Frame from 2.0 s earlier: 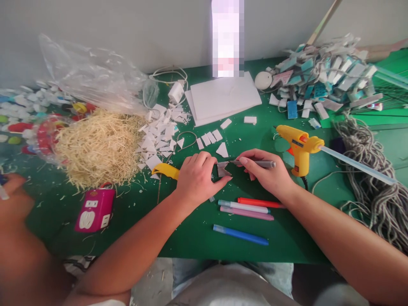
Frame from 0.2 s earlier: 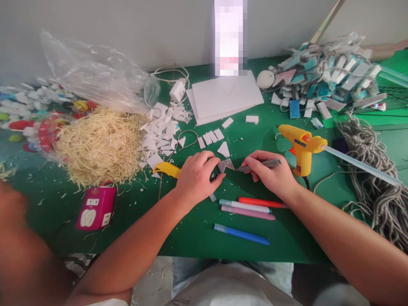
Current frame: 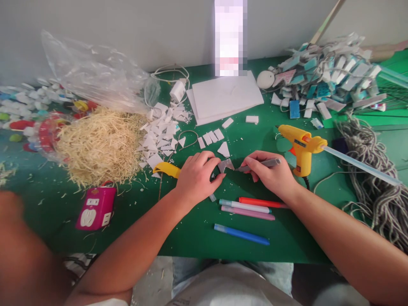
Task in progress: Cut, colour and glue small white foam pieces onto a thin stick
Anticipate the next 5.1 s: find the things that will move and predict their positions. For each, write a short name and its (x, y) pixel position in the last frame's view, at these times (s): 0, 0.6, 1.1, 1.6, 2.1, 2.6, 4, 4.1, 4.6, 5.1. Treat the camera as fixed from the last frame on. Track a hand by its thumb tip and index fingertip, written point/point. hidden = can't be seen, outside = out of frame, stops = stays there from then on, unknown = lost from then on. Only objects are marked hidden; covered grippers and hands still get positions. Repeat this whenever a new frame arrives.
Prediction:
left hand: (220, 170)/(218, 163) (220, 170)/(219, 164) (219, 170)/(219, 164) (220, 170)/(219, 163) (219, 170)/(218, 164) (220, 170)/(219, 164) (204, 193)/(213, 195) (208, 196)/(213, 198) (211, 193)/(211, 193) (213, 193)/(208, 194)
right hand: (241, 157)/(243, 168) (236, 160)/(236, 162) (236, 159)/(238, 165) (238, 158)/(239, 166) (239, 156)/(241, 164) (241, 154)/(242, 164) (247, 153)/(243, 161) (247, 152)/(244, 160) (248, 158)/(243, 162) (246, 159)/(242, 158)

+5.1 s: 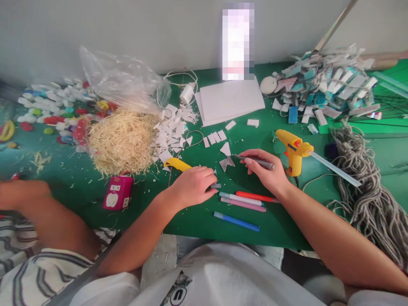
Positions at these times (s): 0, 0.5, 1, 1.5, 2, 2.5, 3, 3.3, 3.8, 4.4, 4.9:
grey marker pen: (253, 161) (254, 161) (261, 157) (260, 156) (260, 157) (261, 156) (260, 157) (259, 157) (257, 164) stops
white triangular foam piece: (226, 150) (226, 150) (226, 150) (227, 149) (230, 152) (238, 180) (230, 173) (229, 166) stops
left hand: (214, 186)/(210, 186) (209, 177)/(212, 180) (215, 157)/(216, 153) (225, 154)/(226, 144) (230, 156)/(225, 147) (231, 181)/(232, 178) (225, 175)/(224, 173) (222, 170)/(227, 164) (227, 171)/(223, 167) stops
right hand: (242, 159)/(241, 158) (242, 159)/(240, 159) (248, 152)/(247, 150) (248, 153)/(246, 151) (248, 153)/(247, 151) (249, 153)/(247, 151) (247, 154)/(246, 152) (246, 155)/(245, 153) (244, 157)/(246, 163) (242, 158)/(245, 164) (241, 161)/(244, 166)

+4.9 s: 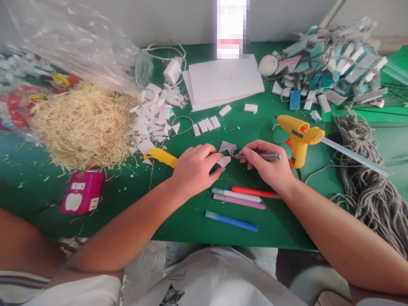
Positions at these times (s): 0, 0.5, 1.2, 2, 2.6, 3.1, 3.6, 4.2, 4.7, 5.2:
left hand: (220, 164)/(219, 159) (217, 165)/(219, 161) (219, 164)/(221, 161) (219, 163)/(220, 160) (220, 164)/(219, 160) (219, 164)/(220, 160) (218, 163)/(223, 148) (221, 164)/(220, 160) stops

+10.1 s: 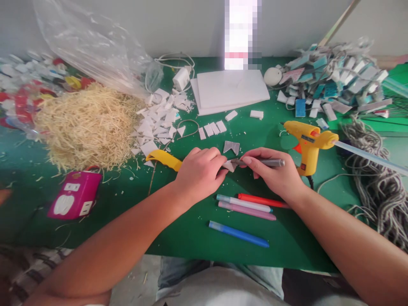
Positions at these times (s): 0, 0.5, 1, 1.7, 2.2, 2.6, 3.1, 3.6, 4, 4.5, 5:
left hand: (222, 165)/(222, 167) (223, 165)/(222, 166) (222, 165)/(221, 167) (222, 164)/(222, 166) (223, 164)/(222, 165) (223, 164)/(222, 166) (222, 164)/(222, 166) (222, 165)/(221, 165) (222, 164)/(221, 165) (222, 164)/(221, 166) (232, 169)/(219, 173)
right hand: (239, 157)/(242, 163) (242, 155)/(242, 163) (242, 154)/(243, 165) (243, 154)/(243, 165) (241, 154)/(242, 165) (243, 153)/(243, 165) (243, 153)/(243, 162) (240, 156)/(241, 160) (240, 156)/(241, 165) (242, 155)/(241, 163) (249, 148)/(245, 155)

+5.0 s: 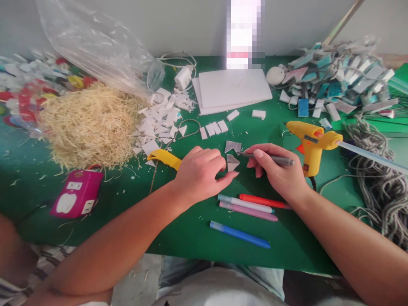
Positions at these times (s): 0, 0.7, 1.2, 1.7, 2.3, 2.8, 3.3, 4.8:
left hand: (233, 169)/(220, 173) (225, 165)/(226, 161) (228, 169)/(221, 168) (221, 170)/(226, 164) (225, 168)/(227, 161) stops
right hand: (251, 148)/(246, 155) (255, 145)/(249, 153) (251, 152)/(248, 159) (247, 157)/(245, 162) (243, 160)/(244, 162) (244, 157)/(247, 168) (243, 156)/(244, 161) (246, 153)/(247, 166)

